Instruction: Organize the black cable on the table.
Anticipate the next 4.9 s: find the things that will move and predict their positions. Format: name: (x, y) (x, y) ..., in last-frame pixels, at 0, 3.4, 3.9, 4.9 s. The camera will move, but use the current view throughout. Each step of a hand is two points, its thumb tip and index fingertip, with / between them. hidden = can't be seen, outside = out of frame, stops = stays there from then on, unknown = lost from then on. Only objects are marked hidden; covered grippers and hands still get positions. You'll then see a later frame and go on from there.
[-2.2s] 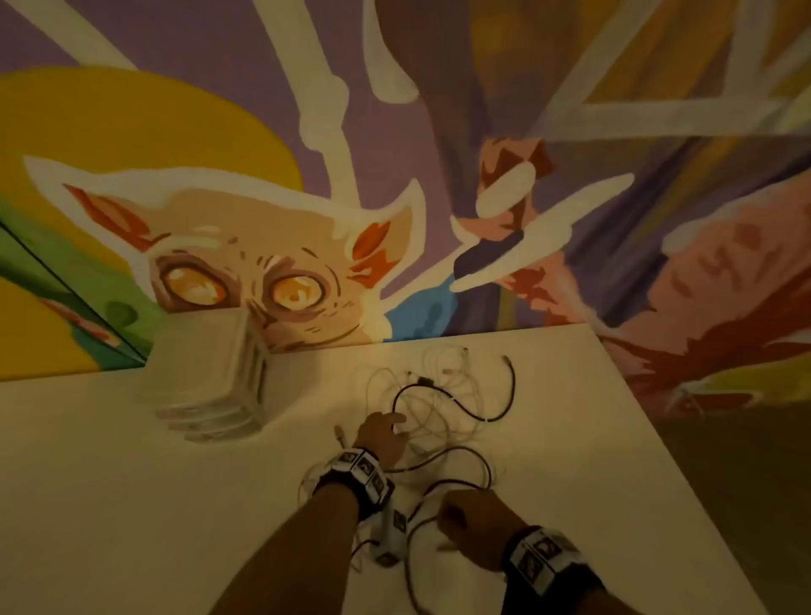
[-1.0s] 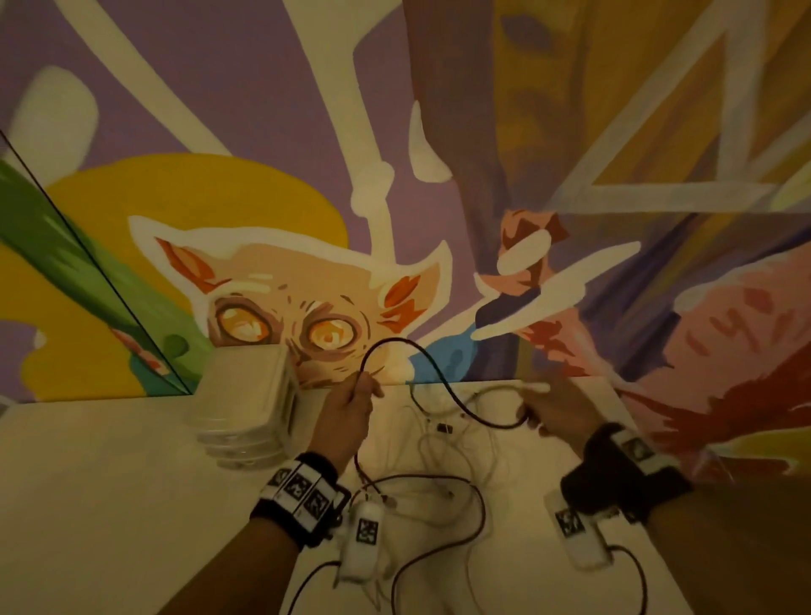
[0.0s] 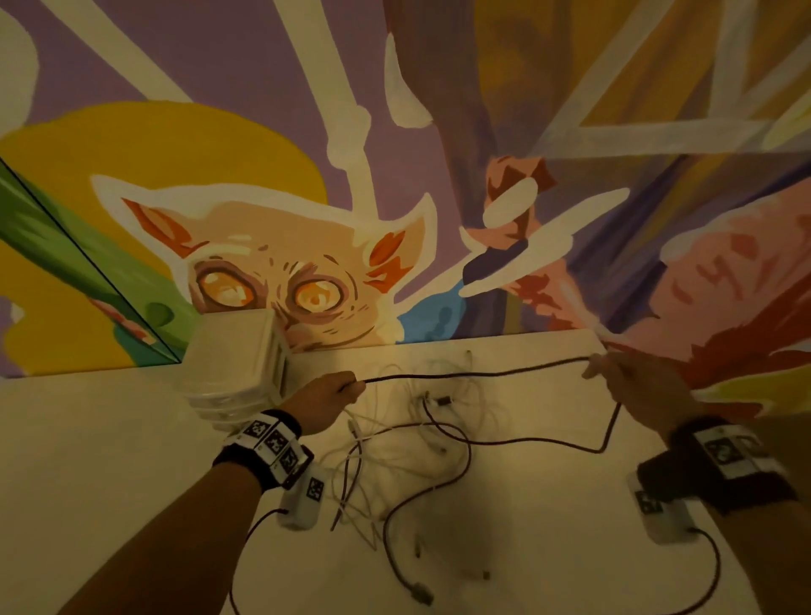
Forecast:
black cable: (488, 373) hidden (409, 507) (414, 486)

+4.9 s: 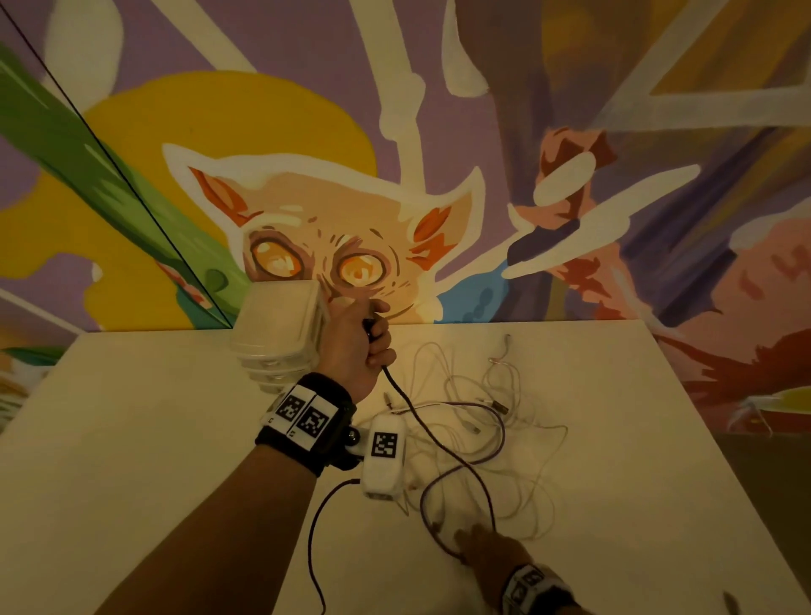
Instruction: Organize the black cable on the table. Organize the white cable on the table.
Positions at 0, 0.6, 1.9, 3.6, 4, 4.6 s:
black cable: (450, 453) (431, 447) (434, 339) hidden hidden (431, 478)
black cable: (479, 460) (477, 462) (428, 347) hidden hidden (427, 483)
left hand: (367, 299)/(382, 313) (366, 294)/(379, 311) (359, 213)/(382, 238) unknown
right hand: (468, 558)/(455, 528) (458, 553)/(450, 531) (441, 389)/(445, 398) unknown

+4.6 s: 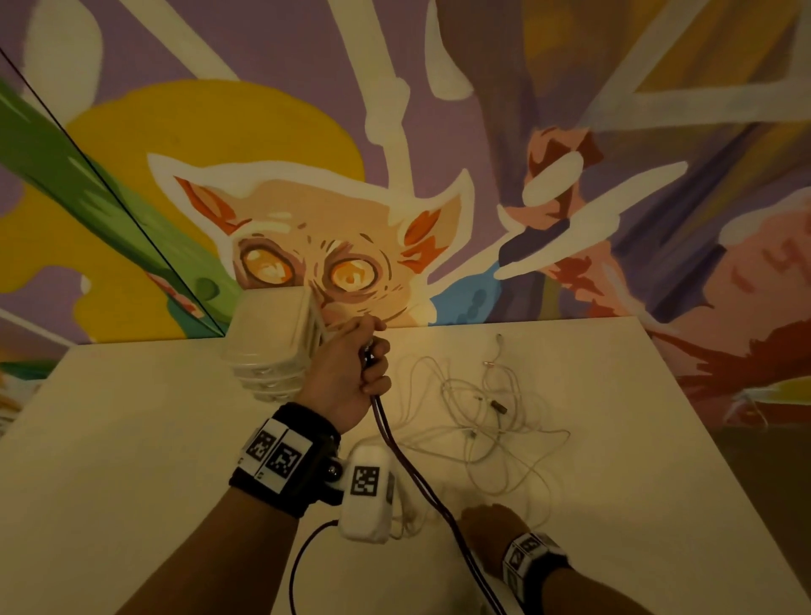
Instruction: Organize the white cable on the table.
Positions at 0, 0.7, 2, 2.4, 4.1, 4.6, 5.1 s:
black cable: (424, 486) (441, 470) (450, 452) (424, 526) (427, 473) (451, 496) (422, 468)
black cable: (422, 489) (437, 473) (448, 455) (420, 531) (427, 485) (441, 502) (414, 471)
bunch of white cables: (479, 431) (465, 415) (458, 426) (442, 431) (467, 444) (505, 489) (452, 415)
left hand: (369, 318)/(382, 331) (382, 312)/(396, 313) (374, 296)/(381, 284) (425, 317)/(433, 308) (368, 277)/(376, 281) (423, 334)/(435, 331) (404, 349)/(423, 345)
right hand: (474, 546)/(464, 530) (483, 366)/(482, 362) (457, 399)/(464, 400) (478, 352)/(479, 353) unknown

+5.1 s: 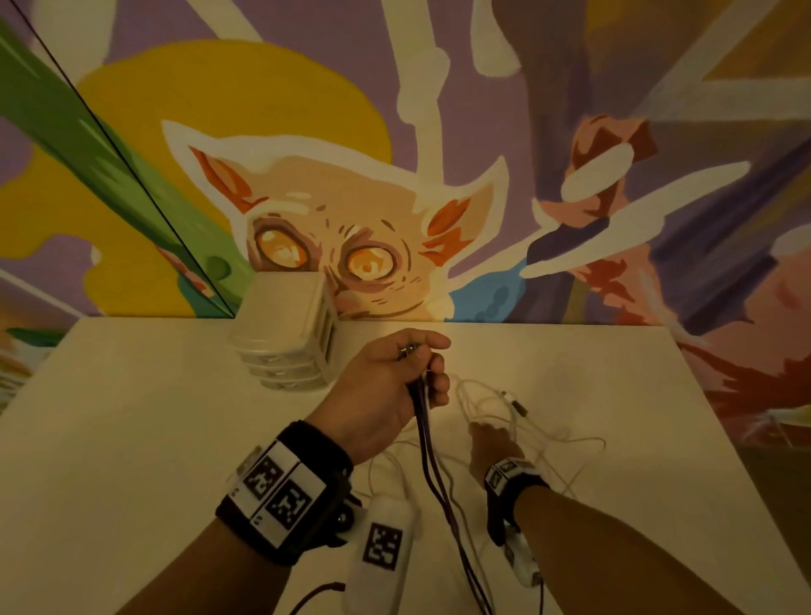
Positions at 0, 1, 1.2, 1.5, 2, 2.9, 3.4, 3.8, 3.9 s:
black cable: (441, 484) (471, 461) (481, 455) (492, 460) (456, 376) (436, 206) (535, 454) (491, 520) (474, 531)
black cable: (432, 487) (463, 463) (471, 457) (486, 461) (456, 384) (435, 210) (534, 459) (487, 526) (474, 536)
bunch of white cables: (488, 437) (500, 457) (510, 456) (498, 447) (475, 389) (451, 208) (518, 474) (515, 504) (516, 500)
left hand: (427, 351)/(449, 349) (459, 329)/(478, 304) (467, 327)/(487, 295) (448, 306)/(458, 298) (304, 228)/(312, 230) (251, 150)/(264, 192) (439, 359)/(441, 369) (427, 320)/(429, 330) (441, 341)/(446, 343)
right hand: (476, 448)/(471, 430) (461, 322)/(464, 309) (471, 319)/(469, 296) (465, 371)/(452, 365) (527, 414)/(533, 435) (620, 296)/(606, 310) unknown

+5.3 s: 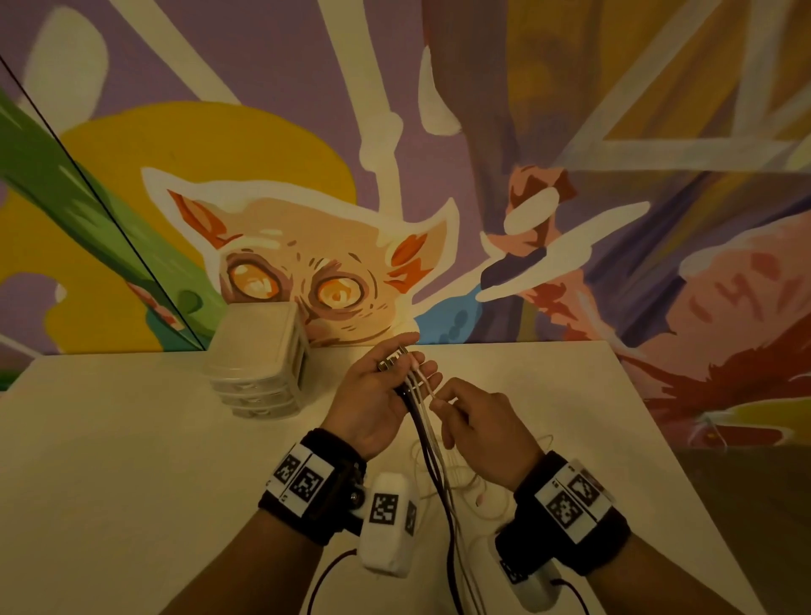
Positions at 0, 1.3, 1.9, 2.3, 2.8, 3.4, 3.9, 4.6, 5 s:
black cable: (438, 482) (393, 499) (423, 496) (435, 511) (420, 502) (435, 492) (406, 481) (392, 486) (385, 484)
black cable: (435, 484) (389, 501) (418, 498) (429, 513) (415, 505) (432, 495) (404, 483) (390, 489) (383, 487)
bunch of white cables: (456, 476) (416, 479) (452, 485) (459, 499) (449, 487) (453, 479) (427, 455) (413, 468) (403, 472)
left hand: (410, 357)/(420, 337) (357, 325)/(365, 340) (407, 362)/(416, 343) (425, 379)/(438, 363) (409, 369)/(426, 357) (422, 369)/(434, 351) (347, 334)/(345, 321) (322, 310)/(333, 312) (347, 323)/(357, 325)
right hand: (435, 399)/(437, 413) (667, 369)/(652, 361) unknown

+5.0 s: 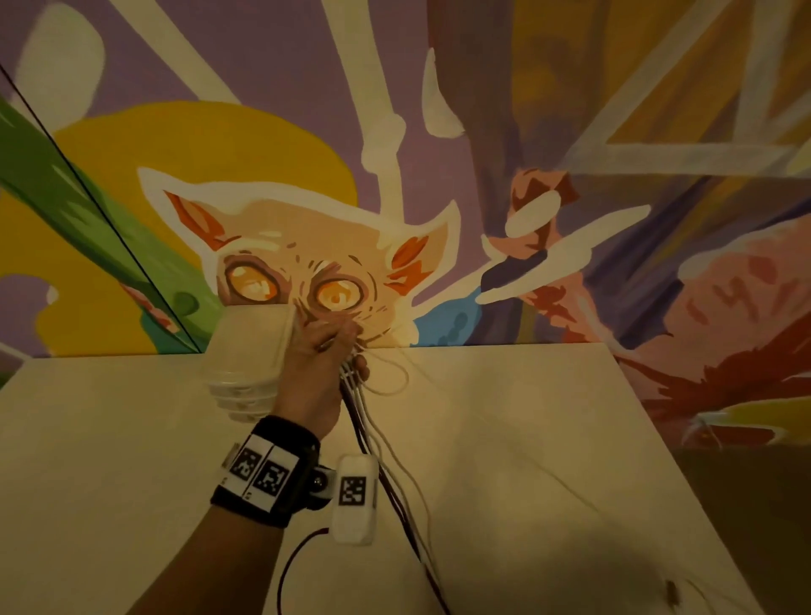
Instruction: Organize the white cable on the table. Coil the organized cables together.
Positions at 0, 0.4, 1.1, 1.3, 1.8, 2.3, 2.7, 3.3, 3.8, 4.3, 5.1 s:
black cable: (390, 492) (417, 485) (499, 120) outside (448, 220) (401, 282) (430, 274) (430, 216) (411, 255) (403, 266) (410, 321)
black cable: (388, 495) (416, 489) (499, 124) outside (448, 224) (401, 285) (430, 277) (429, 217) (412, 257) (403, 271) (417, 324)
bunch of white cables: (408, 479) (438, 480) (493, 101) outside (447, 187) (397, 273) (418, 273) (427, 206) (406, 269) (412, 326) (430, 345)
left hand: (351, 328)/(361, 329) (385, 330)/(390, 314) outside outside (355, 43)/(359, 14) (332, 247)/(331, 233) (407, 269)/(384, 233) (395, 202)/(390, 245) (428, 222)/(424, 235) (419, 245)/(410, 236) (431, 270)/(446, 272)

